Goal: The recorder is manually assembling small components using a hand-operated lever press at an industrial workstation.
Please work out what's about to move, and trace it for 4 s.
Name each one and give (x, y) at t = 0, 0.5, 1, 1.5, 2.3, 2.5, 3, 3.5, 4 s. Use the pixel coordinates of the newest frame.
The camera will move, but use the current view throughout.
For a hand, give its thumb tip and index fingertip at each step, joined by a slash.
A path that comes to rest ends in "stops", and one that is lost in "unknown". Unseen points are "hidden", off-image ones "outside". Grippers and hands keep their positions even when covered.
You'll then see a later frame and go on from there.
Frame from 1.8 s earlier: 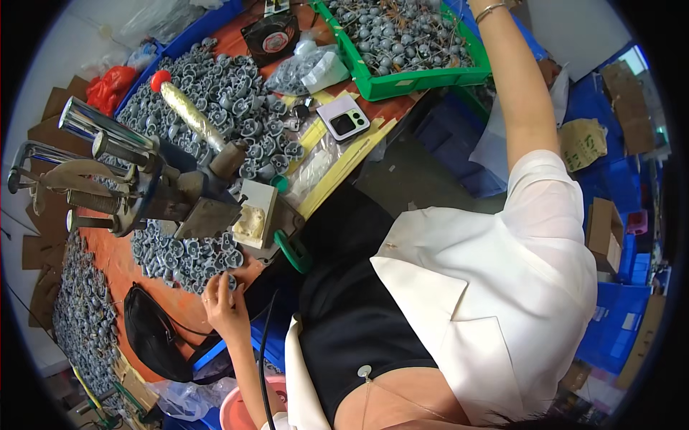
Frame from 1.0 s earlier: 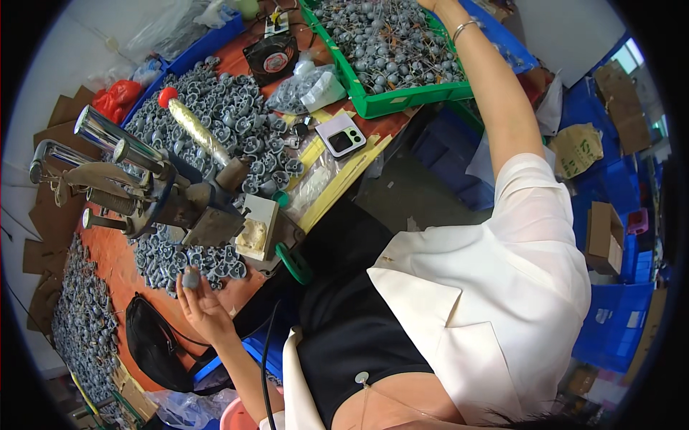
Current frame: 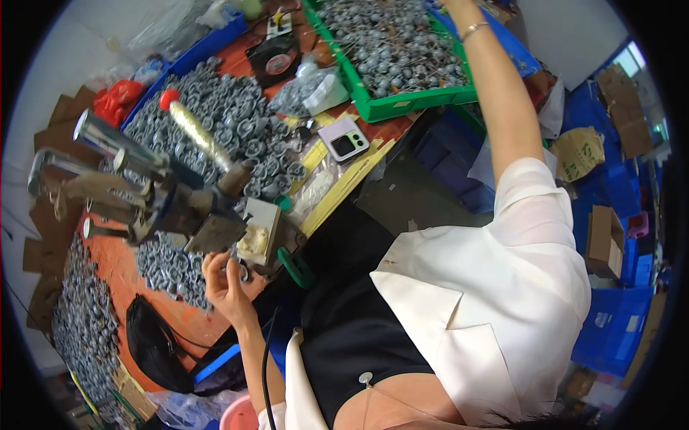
gray plastic half shell: (231, 257) (255, 236) (264, 230) (264, 230) (264, 230) hidden hidden hidden hidden
gray plastic half shell: hidden hidden hidden (172, 268) (249, 248) (252, 258) (261, 243) (263, 256) (255, 234)
wire with gray ball end: hidden (381, 88) (312, 240) (289, 249) (261, 255) (264, 253) hidden hidden hidden
left hand: (232, 259)/(228, 254) (259, 244)/(248, 240) (161, 267)/(157, 264) (170, 259)/(168, 252) (241, 258)/(242, 246) (253, 262)/(247, 249) (249, 264)/(256, 243) (262, 272)/(252, 256) (257, 244)/(248, 235)
right hand: outside (390, 96)/(398, 121) (326, 255)/(345, 261) (299, 257)/(300, 260) (267, 252)/(268, 249) (272, 250)/(274, 245) (267, 246)/(265, 248) (260, 261)/(263, 255) (264, 240)/(255, 221)

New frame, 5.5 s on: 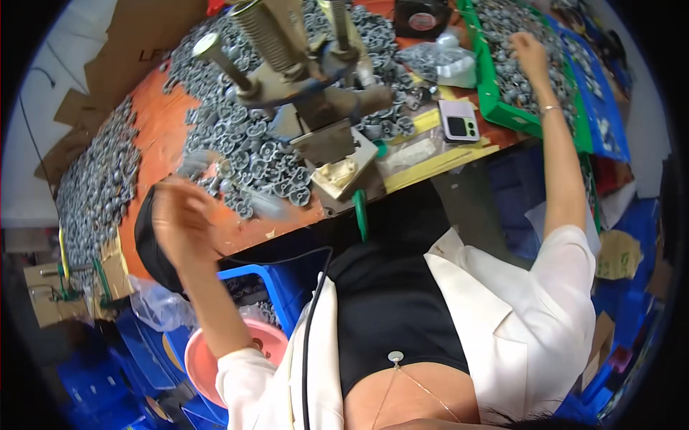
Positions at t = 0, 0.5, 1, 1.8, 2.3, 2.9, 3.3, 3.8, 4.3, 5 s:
wire with gray ball end: hidden (566, 23) (568, 73) (468, 166) (410, 185) (346, 189) (350, 185) (354, 182) (361, 183) (369, 184)
gray plastic half shell: hidden hidden (199, 146) (337, 170) (343, 165) (343, 165) (343, 165) (343, 165) hidden hidden
gray plastic half shell: hidden hidden hidden hidden hidden (312, 179) (322, 173) (349, 181) (354, 175) (339, 165)
left hand: (161, 186)/(180, 181) (195, 151)/(179, 146) (208, 143)/(203, 139) (322, 188)/(326, 169) (236, 104)/(234, 96) (299, 179)/(310, 174) (317, 183)/(314, 169) (344, 198)/(348, 182) (310, 193)/(294, 171) (333, 177)/(330, 163)
right hand: (513, 36)/(512, 37) (592, 26)/(584, 16) (614, 88)/(597, 83) (456, 178)/(447, 182) (423, 197)/(410, 193) (362, 196)/(375, 198) (366, 194)/(379, 197) (355, 186)/(356, 193) (359, 177)/(362, 173) (358, 168)/(357, 149)

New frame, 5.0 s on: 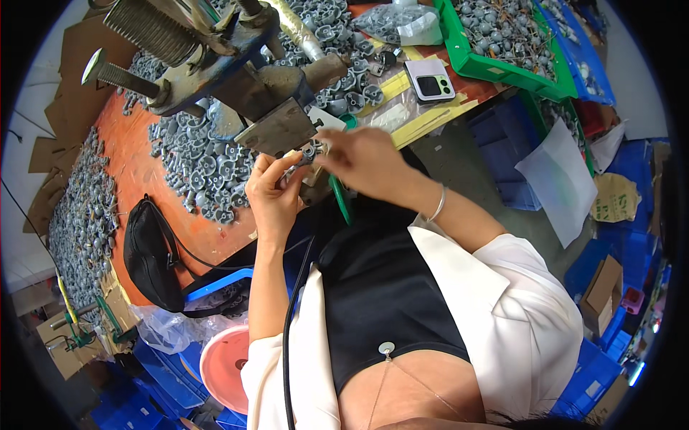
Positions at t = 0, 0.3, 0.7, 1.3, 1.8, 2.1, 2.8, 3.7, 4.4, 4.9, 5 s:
press lever with red knob: (293, 25) (298, 1) (413, 172) (289, 17) stops
wire with gray ball end: (343, 170) (347, 170) (330, 163) (157, 217) hidden hidden hidden hidden hidden hidden hidden
gray plastic half shell: (307, 156) (317, 149) (310, 158) (127, 190) hidden hidden hidden hidden hidden hidden hidden
wire with gray ball end: hidden hidden hidden hidden outside (515, 41) (451, 110) (393, 168) (321, 183) (325, 193) (322, 186)
gray plastic half shell: hidden hidden hidden hidden (156, 129) (149, 130) (310, 152) stops
gray plastic half shell: hidden hidden hidden hidden hidden hidden hidden hidden (292, 176) (308, 187) (308, 187)
left hand: (304, 169)/(297, 155) (314, 166)/(311, 150) (313, 169)/(307, 156) (110, 225)/(122, 215) (166, 123)/(156, 122) (156, 129)/(151, 125) (254, 156)/(238, 132) (175, 104)/(168, 95) (298, 184)/(283, 170) (314, 190)/(297, 176) (321, 194)/(306, 179)
right hand: (328, 155)/(323, 135) outside (386, 217)/(407, 194) outside (581, 0)/outside (577, 60)/(557, 66) (459, 121)/(439, 122) (411, 184)/(402, 187) (336, 191)/(356, 194) (338, 198)/(357, 195) (334, 194)/(352, 190)

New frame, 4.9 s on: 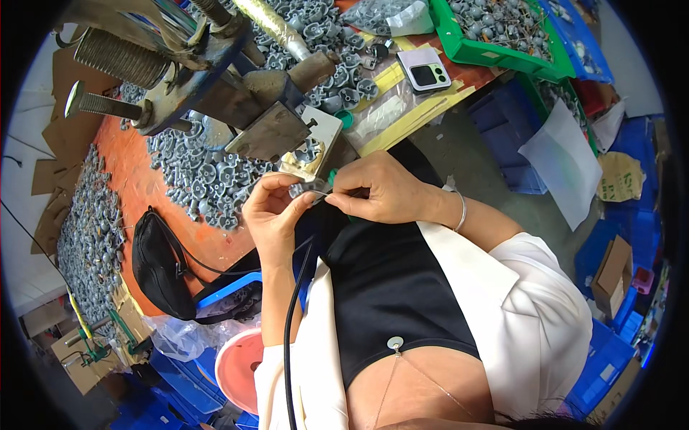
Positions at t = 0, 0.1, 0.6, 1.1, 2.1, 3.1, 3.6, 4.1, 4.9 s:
press lever with red knob: (271, 23) (271, 23) (271, 23) (271, 23) (276, 11) (288, 38) stops
wire with gray ball end: (324, 195) (320, 188) (359, 173) (354, 174) (345, 175) hidden hidden hidden hidden
gray plastic half shell: (307, 189) (306, 190) (331, 159) (300, 162) (312, 150) (131, 188) hidden hidden hidden
wire with gray ball end: hidden hidden hidden hidden hidden hidden hidden outside (519, 43)
gray plastic half shell: hidden hidden hidden hidden hidden hidden (201, 216) (190, 183) (307, 161)
left hand: (313, 192)/(295, 180) (320, 195)/(304, 181) (243, 194)/(240, 182) (302, 178)/(293, 170) (310, 167)/(305, 158) (105, 227)/(112, 215) (210, 202)/(190, 193) (203, 177)/(186, 172) (235, 185)/(218, 168)
right hand: (337, 198)/(356, 194) (333, 195)/(350, 189) (332, 150)/(333, 149) (316, 171)/(316, 153) (292, 25)/(284, 22) outside unknown

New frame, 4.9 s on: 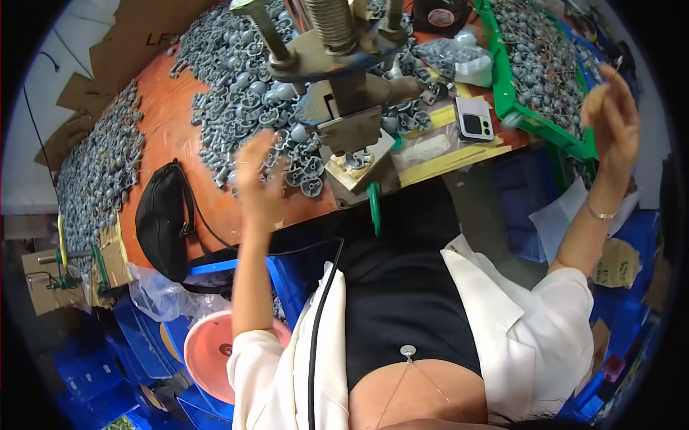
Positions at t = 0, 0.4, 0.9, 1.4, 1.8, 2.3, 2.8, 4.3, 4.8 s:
wire with gray ball end: (560, 107) (452, 222) (378, 180) (360, 187) (372, 185) (388, 197) hidden (254, 193) hidden
gray plastic half shell: hidden (205, 152) (283, 158) (345, 174) (366, 176) (364, 175) (353, 158) (211, 147) hidden
left hand: (280, 159)/(270, 138) (206, 149)/(199, 146) (279, 164)/(273, 149) (328, 174)/(333, 167) (366, 194)/(368, 180) (338, 190)/(330, 172) (348, 166)/(343, 154) (184, 173)/(196, 167) (206, 113)/(196, 106)
right hand: (613, 97)/(599, 61) (474, 215)/(479, 213) (392, 185)/(398, 185) (368, 189)/(380, 190) (377, 177)/(373, 185) (372, 176)/(374, 171) (363, 167)/(364, 143) (498, 29)/(495, 22) unknown

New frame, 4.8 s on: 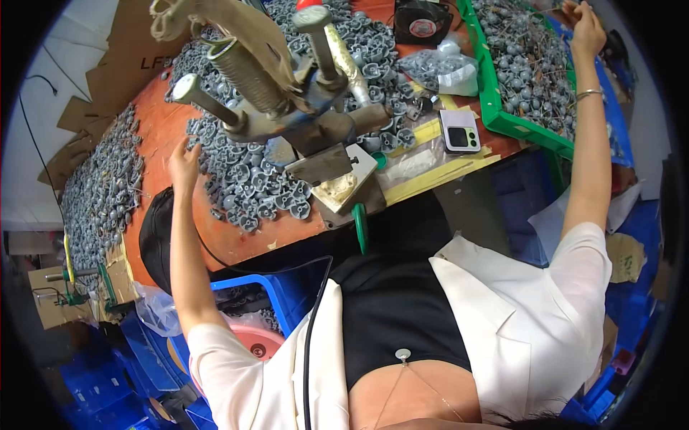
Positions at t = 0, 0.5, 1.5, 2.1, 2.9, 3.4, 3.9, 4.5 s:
wire with gray ball end: (554, 11) (547, 39) (471, 183) (423, 205) (335, 209) (334, 217) (333, 214) (355, 223)
gray plastic half shell: (192, 143) (226, 152) (338, 186) stops
gray plastic half shell: hidden hidden hidden (198, 128) (310, 196) (314, 205) (324, 209) (346, 222)
left hand: (200, 146)/(190, 138) (203, 136)/(201, 127) (286, 186)/(286, 162) (200, 126)/(198, 121) (307, 203)/(300, 180) (319, 213)/(311, 189) (329, 219)/(324, 193) (336, 226)/(341, 215)
right hand: (588, 9)/(575, 9) (558, 32)/(554, 26) (501, 180)/(503, 159) (449, 194)/(455, 189) (347, 217)/(358, 221) (342, 223)/(355, 228) (341, 218)/(348, 212) (357, 209)/(353, 214)

